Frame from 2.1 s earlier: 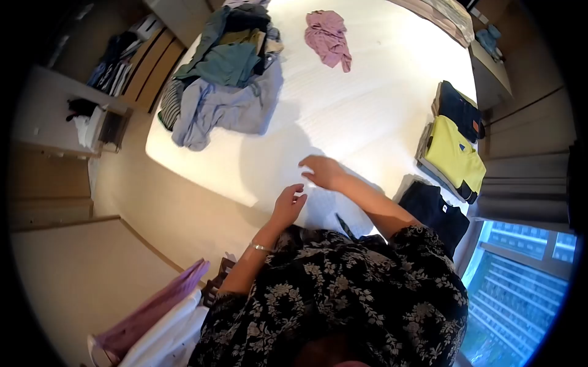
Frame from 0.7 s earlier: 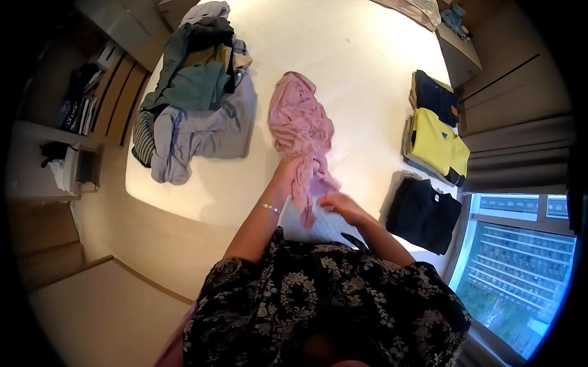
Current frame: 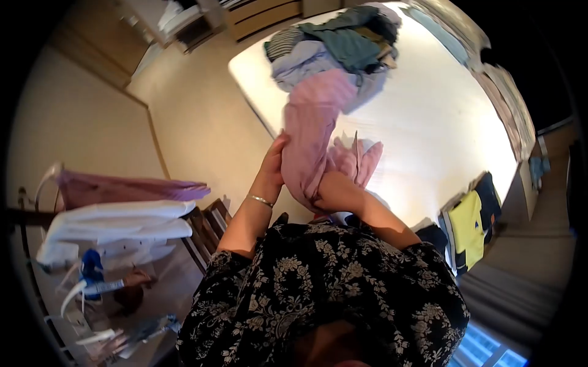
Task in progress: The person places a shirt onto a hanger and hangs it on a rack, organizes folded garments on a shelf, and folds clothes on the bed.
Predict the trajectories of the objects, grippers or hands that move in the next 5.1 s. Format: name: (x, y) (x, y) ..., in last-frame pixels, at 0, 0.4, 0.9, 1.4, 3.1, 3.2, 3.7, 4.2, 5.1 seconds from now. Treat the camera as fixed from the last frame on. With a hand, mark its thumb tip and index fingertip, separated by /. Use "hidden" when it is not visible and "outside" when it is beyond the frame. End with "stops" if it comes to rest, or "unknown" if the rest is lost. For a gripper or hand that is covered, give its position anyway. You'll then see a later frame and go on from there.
pink striped pajama shirt: (317, 138) (231, 158) (142, 206) (116, 215) (200, 349) (196, 338) (182, 314) (191, 293) (203, 306)
left hand: (283, 130)/(303, 127) (242, 191)/(242, 168) (135, 206)/(133, 190) (121, 206)/(120, 199) (170, 343)/(165, 338) (171, 346)/(165, 340) (173, 333)/(164, 324) (171, 274)/(161, 272) (194, 247)/(188, 243)
right hand: (323, 204)/(320, 199) (242, 159)/(237, 138) (197, 202)/(179, 198) (149, 199)/(127, 191) (166, 284)/(164, 296) (146, 246)/(138, 255) (208, 230)/(200, 240) (187, 276)/(187, 279) (196, 301)/(207, 300)

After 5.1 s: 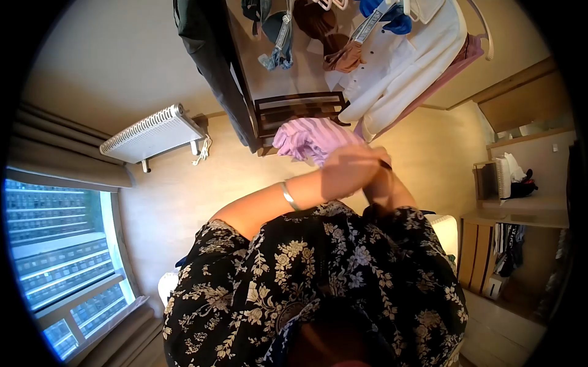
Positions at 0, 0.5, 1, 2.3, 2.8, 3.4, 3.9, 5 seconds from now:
pink striped pajama shirt: (312, 139) (373, 128) (325, 148) (332, 147) (357, 143) (336, 136) (329, 103) (316, 122)
left hand: (375, 166)/(380, 160) (371, 143)/(371, 135) (373, 151)/(379, 146) (365, 169)/(364, 177) (357, 140)/(366, 150) (280, 89)/(296, 95) (356, 88)/(368, 94) (317, 100)/(319, 105)
right hand: (314, 125)/(301, 131) (359, 101)/(360, 102) (319, 134)/(310, 122) (324, 147)/(314, 141) (337, 136)/(329, 129) (448, 145)/(444, 133) (331, 138)/(350, 125) (363, 118)/(363, 116)

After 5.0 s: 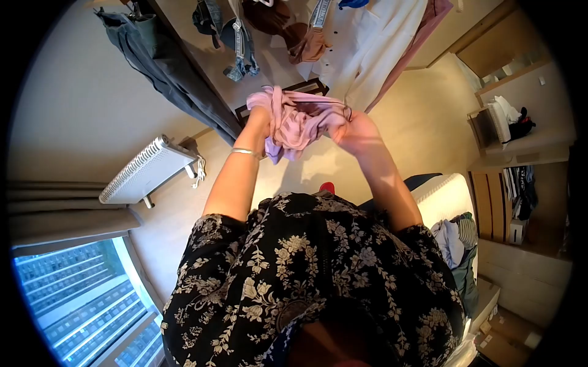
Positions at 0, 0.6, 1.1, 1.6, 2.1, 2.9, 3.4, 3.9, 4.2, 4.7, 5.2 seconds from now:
pink striped pajama shirt: (296, 119) (301, 124) (305, 131) (306, 153) (304, 139) (269, 149) (292, 150) (306, 135) (311, 162) (308, 174) (286, 135)
white plastic hanger: hidden hidden hidden hidden hidden outside outside outside outside outside (425, 83)
left hand: (291, 96)/(295, 101) (269, 109)/(267, 106) (278, 140)/(280, 127) (251, 153)/(245, 147) (251, 130)/(259, 124) (253, 111)/(258, 117) (272, 125)/(262, 111) (273, 109)/(277, 114) (312, 125)/(312, 133) (304, 131)/(303, 141) (276, 79)/(276, 81)
right hand: (342, 103)/(341, 102) (358, 97)/(351, 90) (345, 102)/(327, 98) (325, 122)/(312, 126) (340, 97)/(333, 96) (285, 117)/(287, 121) (276, 110)/(286, 114) (323, 85)/(324, 70) outside outside (462, 165)/(463, 149)

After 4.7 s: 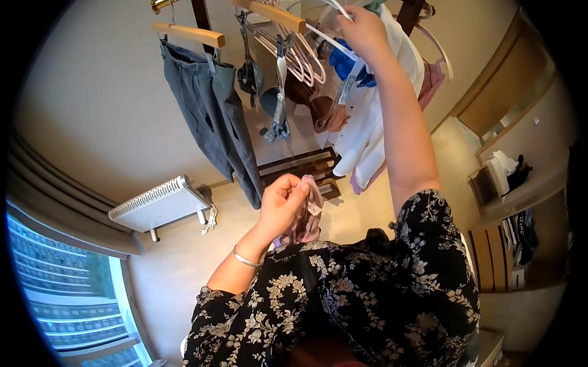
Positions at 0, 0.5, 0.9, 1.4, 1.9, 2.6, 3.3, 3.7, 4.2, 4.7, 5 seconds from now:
pink striped pajama shirt: (306, 216) (292, 187) (277, 170) (294, 169) (290, 150) (284, 153) (310, 174) (301, 182) (308, 187) (324, 174) (324, 182)
white plastic hanger: (333, 18) (398, 146) (344, 183) (327, 160) (368, 154) (366, 154) (336, 145) (298, 141) (290, 135) (288, 138) (294, 142)
left hand: (305, 183)/(304, 191) (290, 144)/(289, 145) (282, 122)/(280, 124) (298, 145)/(299, 109) (235, 111)/(233, 110) (269, 35)/(267, 17) (300, 127)/(311, 119) (273, 131)/(279, 121) (260, 136)/(264, 127) (257, 141)/(269, 131) (262, 146)/(274, 134)
right hand: (333, 17)/(335, 15) (435, 210)/(437, 197) (389, 228)/(386, 216) (361, 198)/(355, 189) (396, 207)/(387, 187) (390, 192)/(376, 180) (367, 178)/(353, 167) (347, 177)/(348, 177) (385, 147)/(387, 148) (384, 170)/(400, 158) (379, 166)/(386, 147)

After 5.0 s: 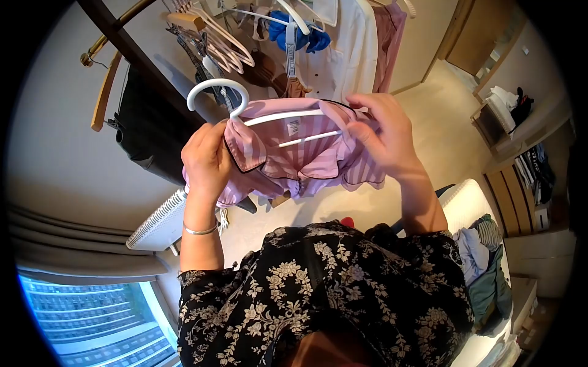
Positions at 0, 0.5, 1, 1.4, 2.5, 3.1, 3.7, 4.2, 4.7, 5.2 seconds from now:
pink striped pajama shirt: (294, 156) (294, 168) (293, 171) (289, 167) (291, 167) (286, 166) (286, 148) (297, 153) (333, 173) (337, 156)
white plastic hanger: (250, 122) (265, 135) (259, 137) (253, 134) (247, 137) (249, 132) (281, 85) (278, 106) (355, 135) (305, 80)
left hand: (221, 137)/(228, 121) (233, 142)/(237, 129) (230, 143)/(234, 130) (221, 143)/(226, 128) (211, 129)/(221, 130) (209, 124)/(213, 122) (187, 114)/(189, 115) (211, 130)/(208, 125) (237, 145)/(247, 123) (253, 86)/(247, 77)
right hand: (352, 122)/(356, 98) (353, 107)/(344, 95) (336, 104)/(327, 92) (340, 131)/(331, 121) (350, 123)/(348, 96) (330, 124)/(331, 95) (363, 93)/(363, 84) (359, 109)/(359, 87) (447, 175)/(436, 164) (398, 131)/(384, 123)

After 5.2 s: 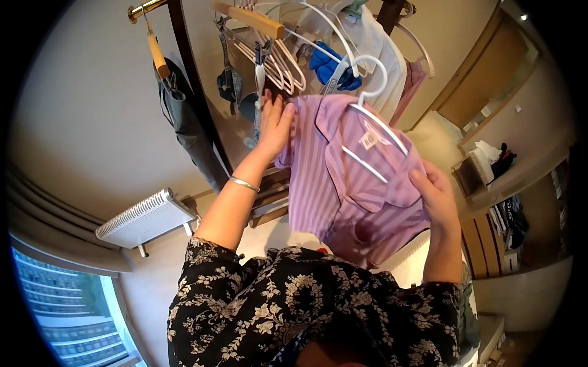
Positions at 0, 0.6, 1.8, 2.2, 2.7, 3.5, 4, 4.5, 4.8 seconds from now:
pink striped pajama shirt: (349, 183) (352, 90) (304, 101) (304, 101) (304, 101) (304, 101) hidden hidden hidden
white plastic hanger: (360, 115) outside hidden (273, 14) (273, 14) hidden hidden hidden hidden
left hand: (292, 105)/(281, 94) (310, 155)/(296, 134) (299, 246)/(297, 237) (307, 233)/(306, 228) (322, 245)/(323, 243) (355, 271)/(353, 272) (382, 284)/(380, 285) (393, 294)/(394, 293) (442, 295)/(448, 297)
right hand: (414, 169)/(402, 162) (377, 18)/(369, 21) (347, 243)/(350, 234) (342, 255)/(345, 244) (353, 251)/(352, 250) (368, 258)/(355, 260) (397, 274)/(387, 273) (408, 289)/(406, 287) (422, 292)/(424, 299)

